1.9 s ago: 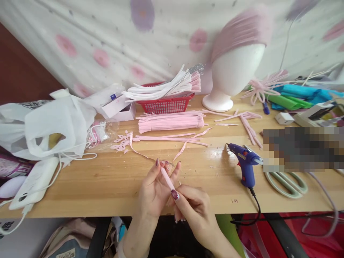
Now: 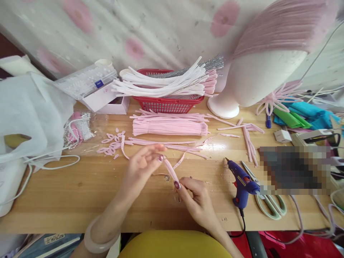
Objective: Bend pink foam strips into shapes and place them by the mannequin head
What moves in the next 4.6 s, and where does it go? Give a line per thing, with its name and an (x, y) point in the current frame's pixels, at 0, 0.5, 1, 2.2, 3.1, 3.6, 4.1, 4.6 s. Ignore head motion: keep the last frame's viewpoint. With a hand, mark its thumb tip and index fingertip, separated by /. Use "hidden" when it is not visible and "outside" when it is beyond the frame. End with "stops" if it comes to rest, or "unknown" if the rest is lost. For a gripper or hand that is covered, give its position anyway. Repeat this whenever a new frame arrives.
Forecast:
pink fuzzy strip: (173, 174) (168, 176) (167, 177) (166, 179) (167, 182) (174, 197) (178, 195) (181, 195)
left hand: (162, 155)/(161, 148) (163, 165)/(160, 165) (164, 170)/(166, 168) (163, 168)/(159, 158) (161, 163)/(160, 162) (167, 201)/(162, 188) (186, 234)/(182, 223) (184, 222)/(182, 211)
right hand: (177, 183)/(181, 202) (170, 185)/(168, 195) (170, 187)/(169, 197) (171, 190)/(167, 198) (167, 200)/(163, 210) (183, 236)/(173, 220) (189, 242)/(181, 237) (187, 224)/(188, 239)

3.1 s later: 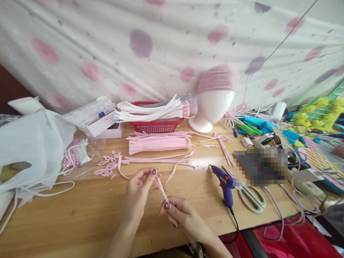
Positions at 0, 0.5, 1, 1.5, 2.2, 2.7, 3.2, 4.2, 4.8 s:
pink fuzzy strip: (163, 192) (169, 200) (173, 196) (175, 197) (221, 145) (203, 135) (203, 146) (221, 151) (221, 151)
pink measuring tape: (170, 176) (170, 176) (170, 176) (170, 176) (170, 176) (170, 176) (170, 176) (170, 178) (183, 176)
left hand: (156, 170)/(155, 171) (164, 194)/(159, 188) (181, 220)/(178, 212) (180, 214)/(176, 203) (150, 165)/(157, 163) (195, 138)/(204, 130) (207, 149)/(212, 147) (157, 187)/(160, 183) (168, 199)/(172, 205)
right hand: (165, 201)/(162, 218) (180, 225)/(172, 223) (185, 229)/(179, 234) (183, 217)/(185, 232) (219, 128)/(215, 128) (216, 137)/(211, 141) (225, 153)/(217, 161) (230, 137)/(230, 142) (166, 213)/(163, 195)

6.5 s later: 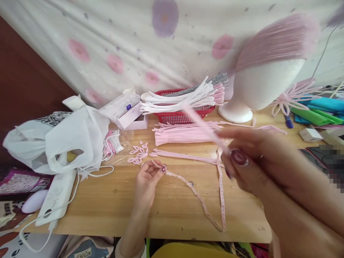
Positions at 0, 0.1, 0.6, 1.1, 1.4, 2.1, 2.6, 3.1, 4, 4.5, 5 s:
pink measuring tape: (205, 209) (206, 211) (215, 224) (204, 198) (231, 182) (228, 183) (227, 184) (230, 185) (208, 197) (205, 195) (190, 190)
pink fuzzy strip: (212, 135) (211, 154) (189, 186) (228, 169) (186, 169) (187, 173) (187, 172) (193, 177) (207, 189) (216, 200) (191, 179)
left hand: (165, 168)/(159, 166) (167, 167)/(163, 165) (153, 147)/(162, 147) (149, 151)/(147, 150) (177, 160)/(177, 159) (185, 162)/(185, 160) (184, 164)/(185, 163) (188, 167)/(185, 166) (195, 174)/(195, 173) (185, 169)/(183, 169) (187, 170)/(183, 169)
right hand: (232, 165)/(217, 145) (212, 167)/(201, 161) (186, 196)/(190, 205) (231, 181)/(222, 185) (190, 175)/(186, 188) (188, 177)/(191, 195) (190, 177)/(190, 192) (196, 182)/(195, 196) (207, 170)/(201, 171) (221, 167)/(220, 176) (193, 182)/(193, 190)

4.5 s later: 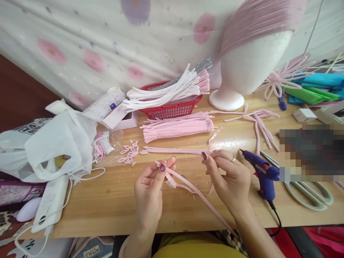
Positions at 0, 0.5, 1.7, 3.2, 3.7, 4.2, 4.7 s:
pink measuring tape: (186, 188) (173, 185) (187, 196) (186, 196) (186, 191) (187, 196) (187, 197)
pink fuzzy strip: (196, 192) (174, 173) (187, 200) (193, 201) (197, 196) (199, 194) (202, 189)
left hand: (165, 164)/(164, 164) (168, 165)/(167, 164) (167, 162)/(166, 161) (167, 146)/(164, 149) (172, 146)/(168, 148) (173, 147)/(169, 150) (178, 145)/(172, 146)
right hand: (205, 158)/(204, 167) (177, 176)/(177, 184) (182, 175)/(178, 183) (178, 173)/(172, 174) (179, 168)/(173, 173) (184, 168)/(174, 174) (187, 168)/(179, 172)

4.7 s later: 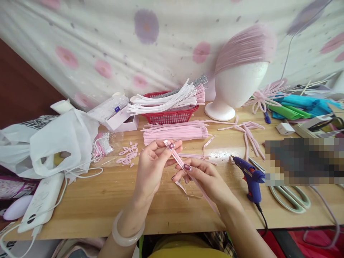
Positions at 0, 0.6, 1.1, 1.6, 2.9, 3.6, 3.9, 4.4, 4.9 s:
pink measuring tape: (183, 190) (184, 189) (183, 190) (182, 189) (205, 169) stops
pink fuzzy strip: (196, 183) (198, 185) (196, 183) (196, 184) (184, 166) (186, 172) (182, 165) (179, 170) (175, 176)
left hand: (177, 144)/(172, 146) (178, 146)/(173, 148) (176, 147)/(171, 149) (175, 146)/(170, 147) (151, 155)/(150, 155) (190, 176)/(186, 178) (188, 173)/(182, 174) (176, 164)/(172, 165) (169, 163)/(172, 165)
right hand: (184, 165)/(176, 170) (184, 167)/(183, 174) (182, 166)/(180, 173) (181, 165)/(179, 172) (192, 161)/(183, 159) (191, 168)/(183, 169) (186, 166)/(179, 166) (180, 177)/(172, 174) (175, 180)/(176, 196)

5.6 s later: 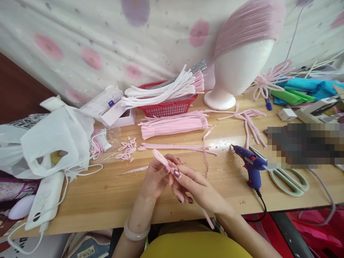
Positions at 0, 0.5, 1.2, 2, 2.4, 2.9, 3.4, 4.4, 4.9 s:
pink fuzzy strip: (170, 167) (173, 174) (173, 168) (178, 166) (190, 174) (199, 177) (201, 181) (164, 167) (198, 182)
left hand: (171, 167)/(172, 167) (169, 165)/(168, 168) (156, 153)/(161, 153) (161, 154)/(168, 149) (176, 167)/(179, 166) (176, 168)/(179, 169) (175, 179)/(176, 187) (171, 182)/(166, 185) (170, 185)/(165, 191)
right hand: (173, 172)/(172, 187) (173, 170)/(172, 182) (174, 169)/(174, 184) (179, 166)/(179, 180) (184, 170)/(188, 179) (185, 170)/(192, 180) (186, 176)/(193, 182) (177, 190)/(180, 198) (183, 179)/(190, 188)

